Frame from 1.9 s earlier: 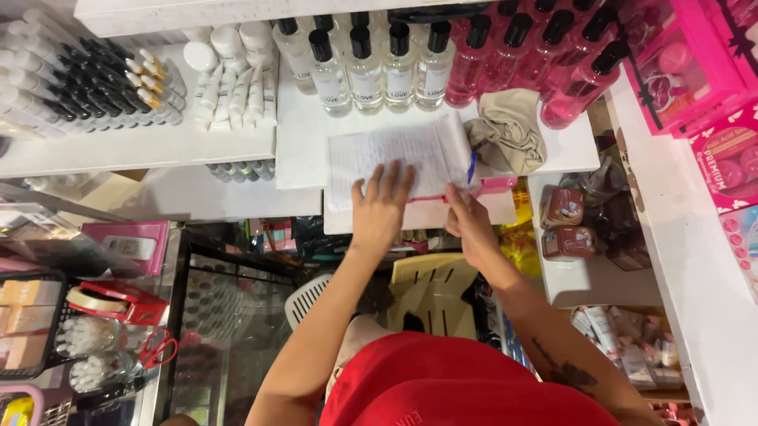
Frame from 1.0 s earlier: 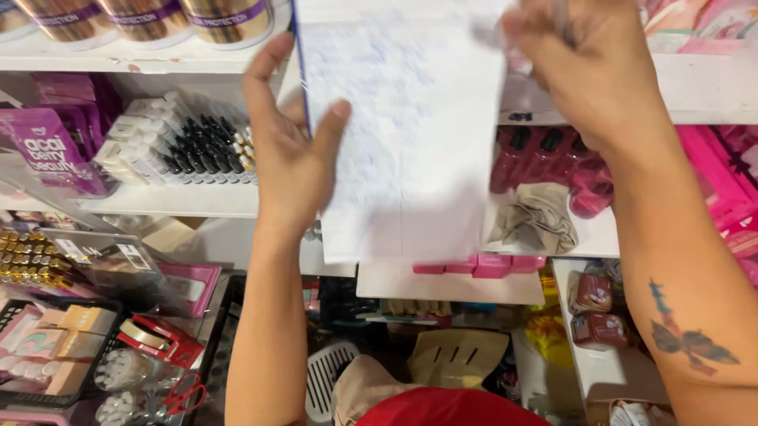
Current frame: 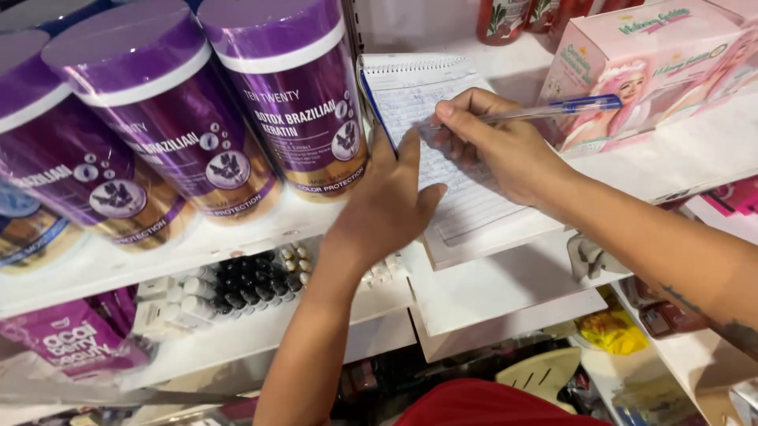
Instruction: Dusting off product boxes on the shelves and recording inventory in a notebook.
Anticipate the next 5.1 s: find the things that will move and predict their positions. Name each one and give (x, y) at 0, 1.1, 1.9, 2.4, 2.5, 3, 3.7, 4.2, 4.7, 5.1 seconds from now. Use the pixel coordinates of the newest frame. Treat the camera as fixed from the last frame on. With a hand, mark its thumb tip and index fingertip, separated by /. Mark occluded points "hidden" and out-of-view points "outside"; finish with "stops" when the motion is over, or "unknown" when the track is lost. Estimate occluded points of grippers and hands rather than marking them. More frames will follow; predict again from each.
clear ballpoint pen with blue cap: (523, 114) (466, 156) (452, 168) (449, 172) (449, 172) (458, 174) (473, 169) (476, 166) (479, 161) (488, 164)
left hand: (437, 191)/(410, 131) (460, 284)/(440, 261) (461, 285)/(436, 260) (459, 284)/(434, 258) (460, 285)/(434, 258) (462, 285)/(437, 256) (462, 283)/(439, 253) stops
right hand: (449, 111)/(445, 125) (404, 183)/(433, 215) (406, 186)/(435, 213) (407, 179)/(431, 212) (408, 182)/(432, 212) (406, 187)/(438, 215) (420, 176)/(440, 210) (428, 173)/(446, 207) (431, 176)/(458, 206) (429, 173)/(451, 205)

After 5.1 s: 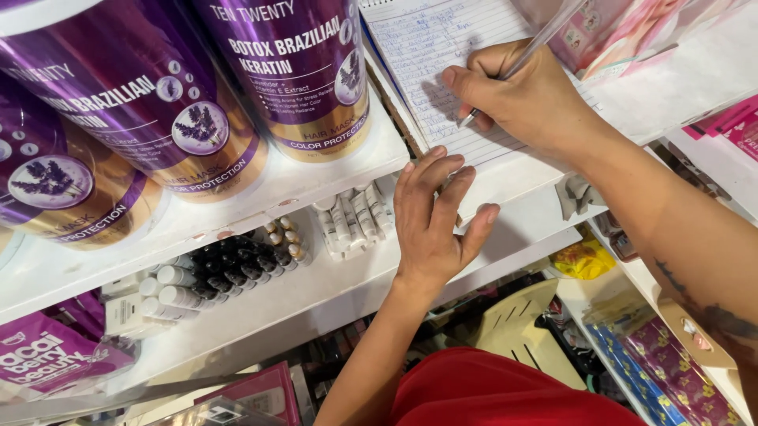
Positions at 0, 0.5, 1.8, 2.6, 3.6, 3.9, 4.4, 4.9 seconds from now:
clear ballpoint pen with blue cap: (528, 52) (551, 38) (531, 45) (530, 54) (541, 50) (554, 46) (538, 44) (548, 31)
right hand: (448, 75)/(477, 116) (465, 47)/(483, 93) (466, 59)/(501, 102) (466, 64)/(495, 107) (484, 67)/(519, 104) (500, 49)/(529, 86) (482, 59)/(516, 101) (490, 51)/(513, 95)

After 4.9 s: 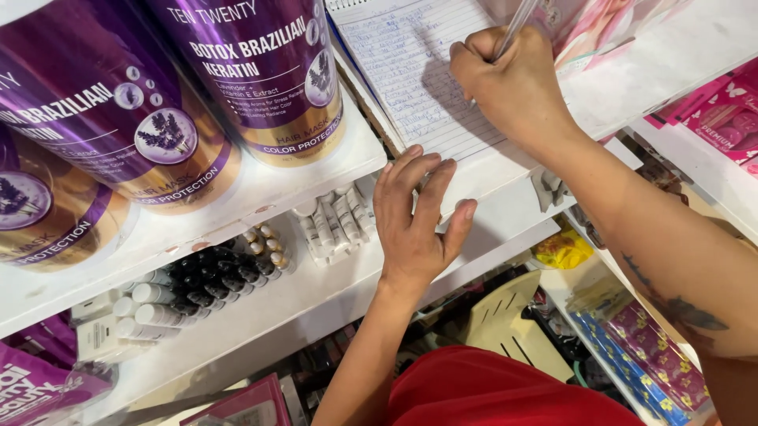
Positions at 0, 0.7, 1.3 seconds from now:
clear ballpoint pen with blue cap: (512, 32) (717, 183) hidden
left hand: (472, 200)/(450, 168) (466, 203)/(441, 164) (468, 264)/(474, 241)
right hand: (458, 52)/(481, 95) (593, 206)/(600, 232) (487, 248)/(485, 237)

